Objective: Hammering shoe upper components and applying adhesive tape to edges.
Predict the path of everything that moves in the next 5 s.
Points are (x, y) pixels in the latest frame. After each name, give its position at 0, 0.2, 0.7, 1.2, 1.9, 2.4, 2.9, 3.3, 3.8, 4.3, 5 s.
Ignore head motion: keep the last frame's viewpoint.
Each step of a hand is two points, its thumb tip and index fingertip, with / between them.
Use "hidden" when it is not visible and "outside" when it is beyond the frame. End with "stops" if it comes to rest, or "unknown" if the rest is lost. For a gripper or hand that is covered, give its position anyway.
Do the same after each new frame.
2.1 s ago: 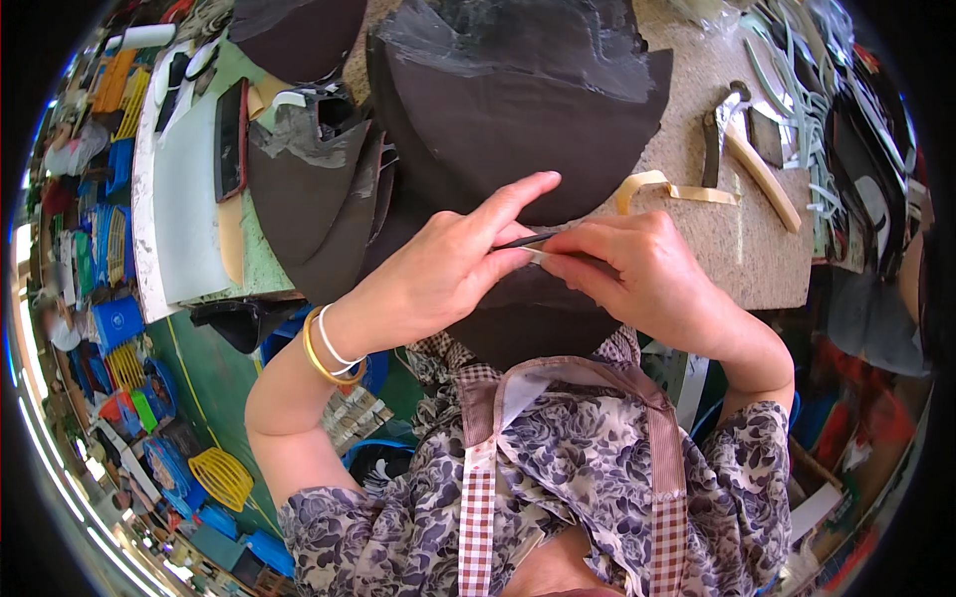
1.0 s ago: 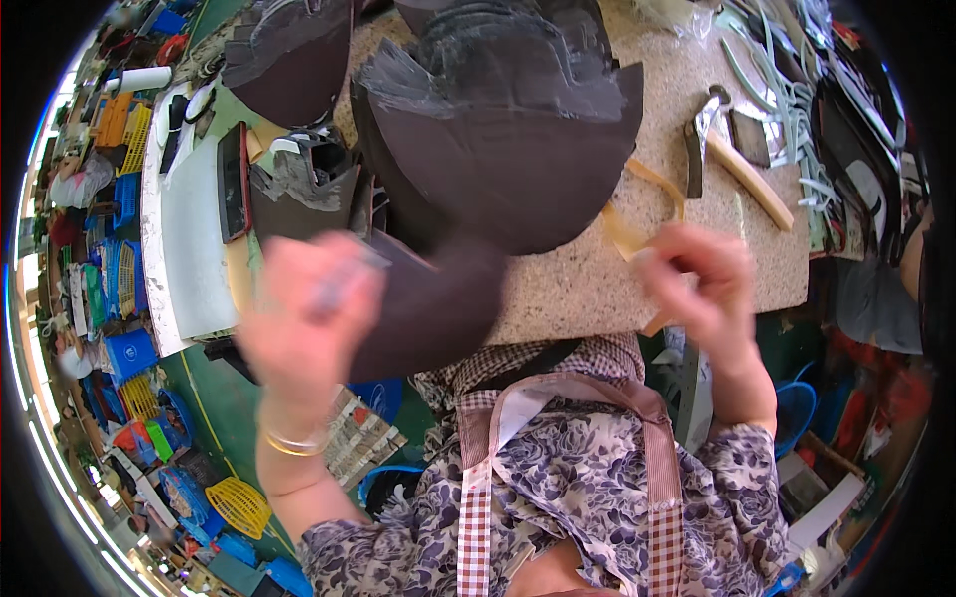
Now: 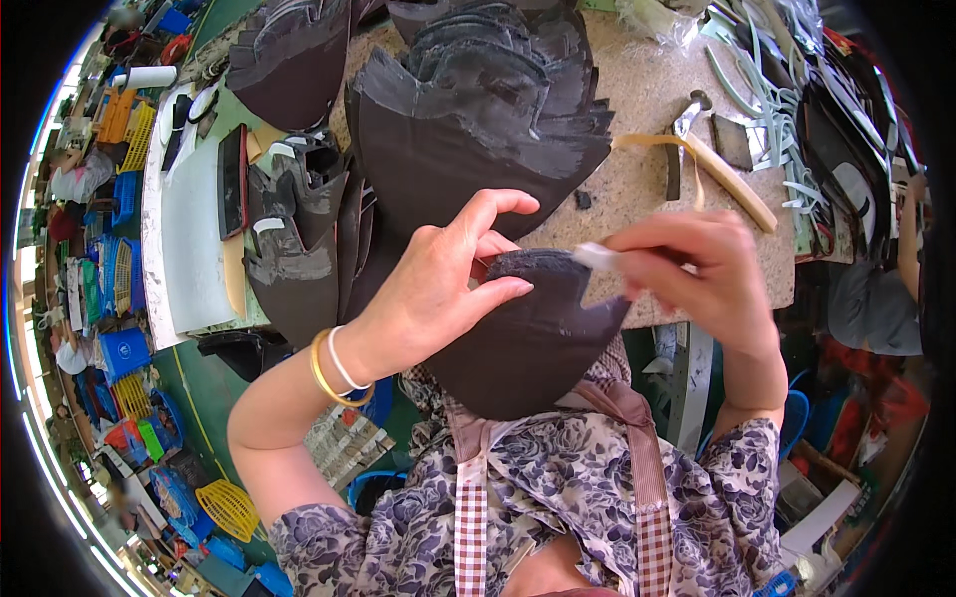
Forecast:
white adhesive tape with tan backing: (597, 257) (521, 277) (565, 288) (595, 300) (599, 232) (593, 222) (795, 251) (812, 304) (656, 156) (617, 207) (690, 117)
dark brown shoe upper: (523, 340) (520, 343) (508, 341) (515, 338) (320, 241) (316, 223) (263, 202) stops
dark brown shoe upper: (471, 149) (471, 149) (471, 149) (471, 149) (471, 149) (471, 149) (471, 149) (526, 159) (518, 171) (512, 171) (479, 341)
left hand: (520, 288)/(529, 201) (523, 293)/(523, 209) (479, 289)/(504, 254) (513, 291)/(516, 275) (290, 216)/(253, 178) (420, 340)/(416, 278) (397, 119)/(402, 81) (477, 97)/(480, 71) (473, 113)/(482, 97) (484, 115)/(486, 102) (433, 256)/(432, 182)
right hand: (631, 265)/(617, 254) (551, 278)/(543, 268) (603, 296)/(595, 296) (641, 317)/(632, 310) (613, 257)/(609, 259) (589, 181)/(582, 188) (810, 260)/(796, 272) (830, 301)/(823, 316) (682, 102)/(666, 115) (553, 83)/(555, 84) (690, 58)/(650, 54)

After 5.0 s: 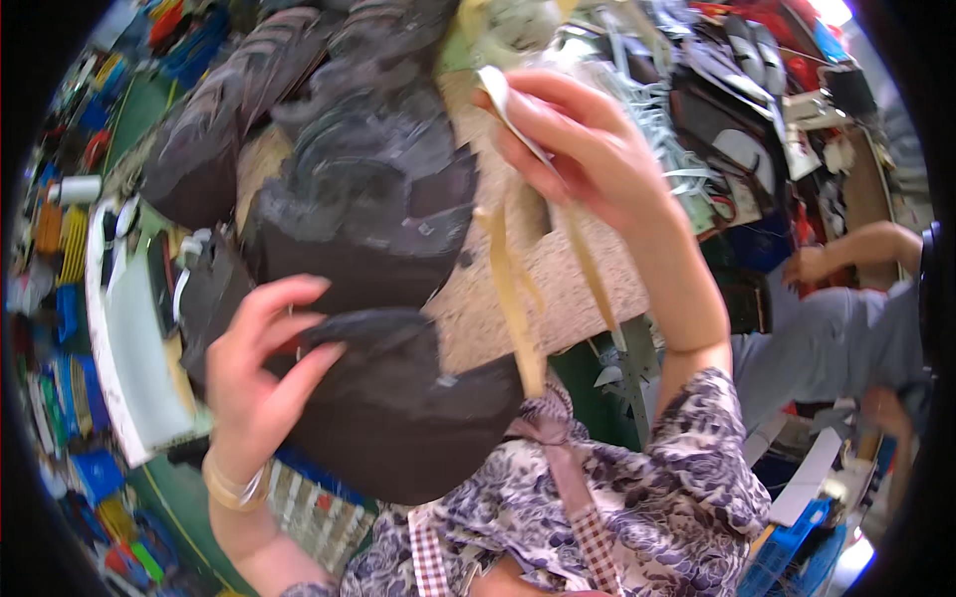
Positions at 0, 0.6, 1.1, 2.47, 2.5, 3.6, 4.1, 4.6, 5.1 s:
white adhesive tape with tan backing: (523, 164) (417, 337) (477, 328) (729, 207) (722, 175) (415, 347) (474, 337) (427, 330) (739, 241)
dark brown shoe upper: (400, 406) (460, 401) (451, 398) (209, 319) (209, 319) (209, 319) (209, 319) (209, 319) hidden
dark brown shoe upper: (356, 231) (356, 231) (356, 231) (356, 231) (356, 231) (425, 407) (431, 403) (426, 429) (219, 319)
dark brown shoe upper: hidden hidden hidden hidden hidden (355, 228) (355, 228) (355, 228) (370, 216)
left hand: (338, 345)/(320, 286) (423, 363)/(408, 283) (384, 352)/(396, 317) (263, 220)/(249, 168) (302, 201)/(289, 145) (384, 355)/(375, 289) (398, 349)/(395, 325) (381, 369)/(371, 356) (303, 153)/(287, 121)
right hand: (508, 111)/(478, 117) (438, 331)/(434, 321) (513, 325)/(509, 320) (785, 205)/(770, 185) (794, 202)/(779, 177) (443, 343)/(441, 340) (522, 330)/(516, 329) (452, 345)/(457, 342) (839, 228)/(828, 215)

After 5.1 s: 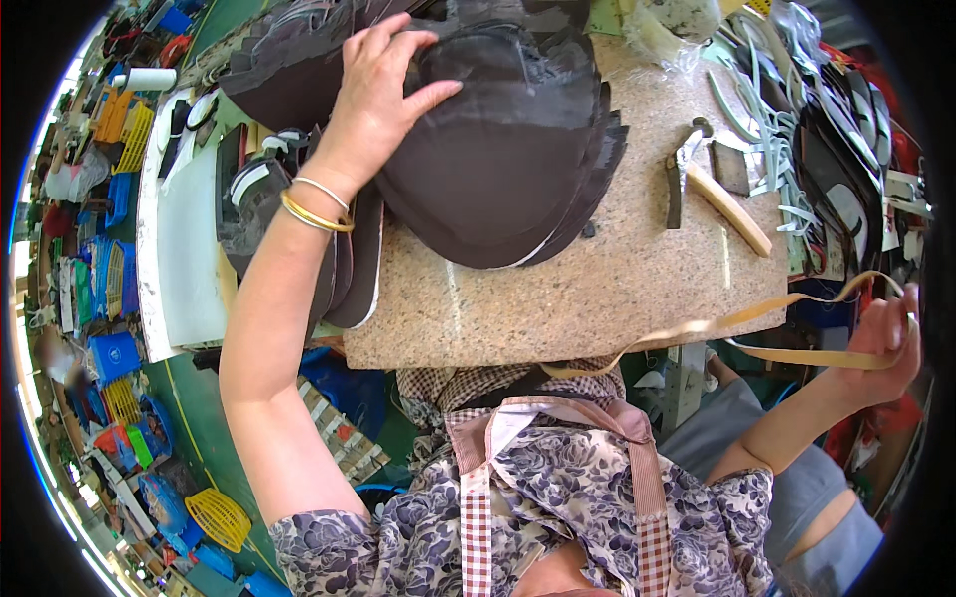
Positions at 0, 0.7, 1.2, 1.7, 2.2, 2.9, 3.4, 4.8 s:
white adhesive tape with tan backing: (829, 298) (517, 297) (549, 304) (596, 310) (554, 306) (774, 325) (540, 298) (613, 334)
dark brown shoe upper: (490, 157) (523, 367) (507, 364) (516, 370) (505, 398) (303, 248) stops
dark brown shoe upper: hidden (485, 175) (485, 175) (485, 175) (485, 175) (530, 195) (540, 364) (531, 380)
left hand: (441, 72)/(431, 34) (516, 322)/(521, 237) (475, 302)/(502, 264) (523, 307)/(520, 286) (508, 333)/(508, 317) (514, 152)/(517, 128) (531, 317)/(539, 235) (543, 322)/(547, 299)
right hand: (910, 323)/(905, 307) (543, 296)/(533, 291) (579, 314)/(577, 313) (637, 309)/(631, 305) (560, 318)/(572, 312) (853, 283)/(846, 272) (566, 305)/(553, 298) (592, 334)/(592, 324)

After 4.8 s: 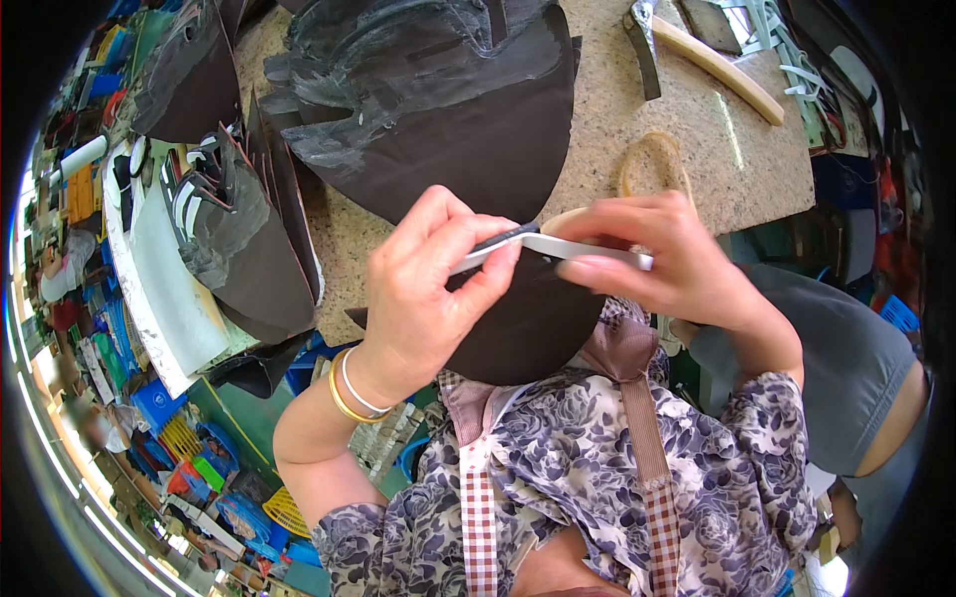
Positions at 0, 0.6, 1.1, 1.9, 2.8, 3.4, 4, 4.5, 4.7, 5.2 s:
white adhesive tape with tan backing: (597, 251) (878, 181) (614, 189) (584, 222) (581, 133) (730, 187) (499, 233) (526, 235) (559, 230) (553, 237)
dark brown shoe upper: (523, 316) (268, 243) (268, 243) (268, 243) hidden hidden hidden hidden hidden hidden
dark brown shoe upper: (441, 127) (441, 127) (530, 285) (522, 293) (346, 278) (215, 249) stops
dark brown shoe upper: hidden hidden (435, 114) (435, 114) (435, 114) (458, 137) (514, 312) (502, 312) (506, 309) (507, 322)
left hand: (504, 254)/(499, 226) (342, 105)/(305, 45) (503, 226)/(491, 121) (460, 226)/(488, 181) (287, 224)/(273, 212) (418, 56)/(413, 17) (496, 242)/(483, 161) (438, 261)/(461, 193) (447, 237)/(467, 214) (495, 243)/(482, 234)

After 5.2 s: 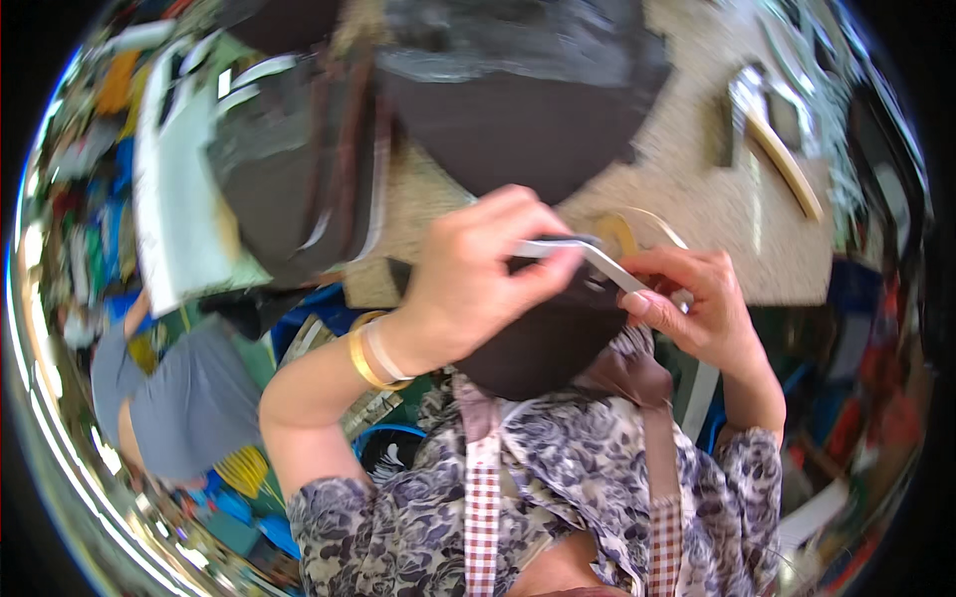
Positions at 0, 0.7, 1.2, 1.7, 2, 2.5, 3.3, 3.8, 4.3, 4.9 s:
white adhesive tape with tan backing: (615, 266) (875, 260) (797, 315) (558, 238) (565, 244) (634, 254) (650, 223) (845, 237) (815, 216) (547, 244)
dark brown shoe upper: (538, 331) (312, 171) (312, 171) (312, 171) (312, 171) (312, 171) (312, 171) hidden hidden hidden
dark brown shoe upper: (515, 97) (515, 97) (621, 241) (556, 324) (547, 325) (545, 320) (470, 272) (302, 141) stops
dark brown shoe upper: hidden hidden (536, 103) (536, 103) (536, 103) (536, 103) (536, 103) (559, 92) (608, 291) (549, 325)
left hand: (565, 255)/(557, 243) (381, 41)/outside (598, 189)/(641, 123) (553, 253)/(565, 169) (527, 247)/(556, 173) (550, 222)/(564, 206) (413, 219)/(389, 186) (518, 16)/outside (585, 255)/(631, 144) (553, 262)/(566, 162)

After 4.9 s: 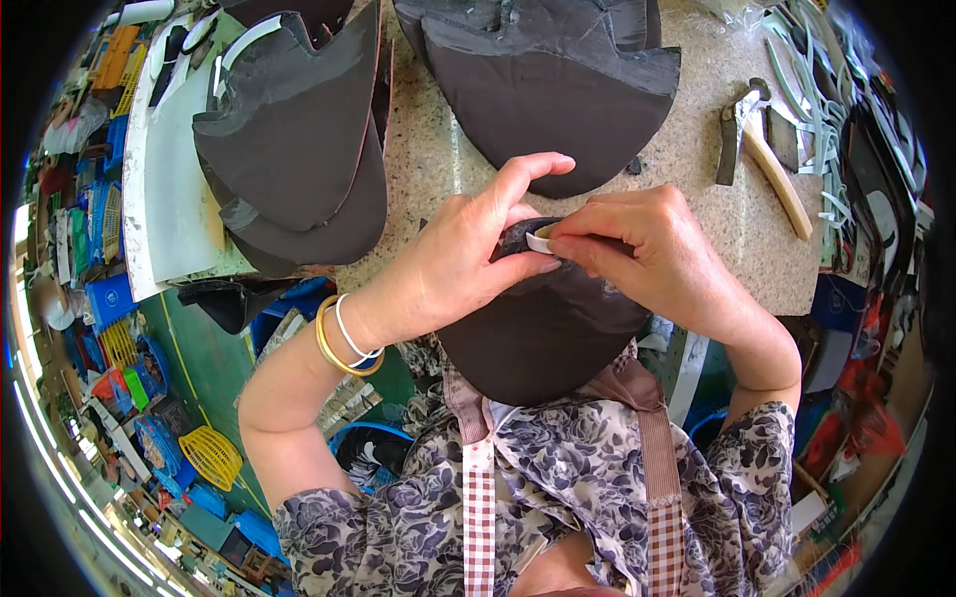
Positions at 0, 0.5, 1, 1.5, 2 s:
white adhesive tape with tan backing: (541, 242) (543, 245) (620, 276) (651, 295) (604, 230)
dark brown shoe upper: (538, 325) (537, 327) (534, 320) (533, 319) (497, 302)
left hand: (545, 261)/(564, 159) (530, 262)/(572, 166) (514, 250)/(555, 215) (562, 250)/(564, 230) (450, 228)/(448, 194)
right hand: (572, 247)/(564, 238) (568, 253)/(565, 241) (683, 284)/(671, 289) (706, 313)/(691, 319) (636, 257)/(640, 265)

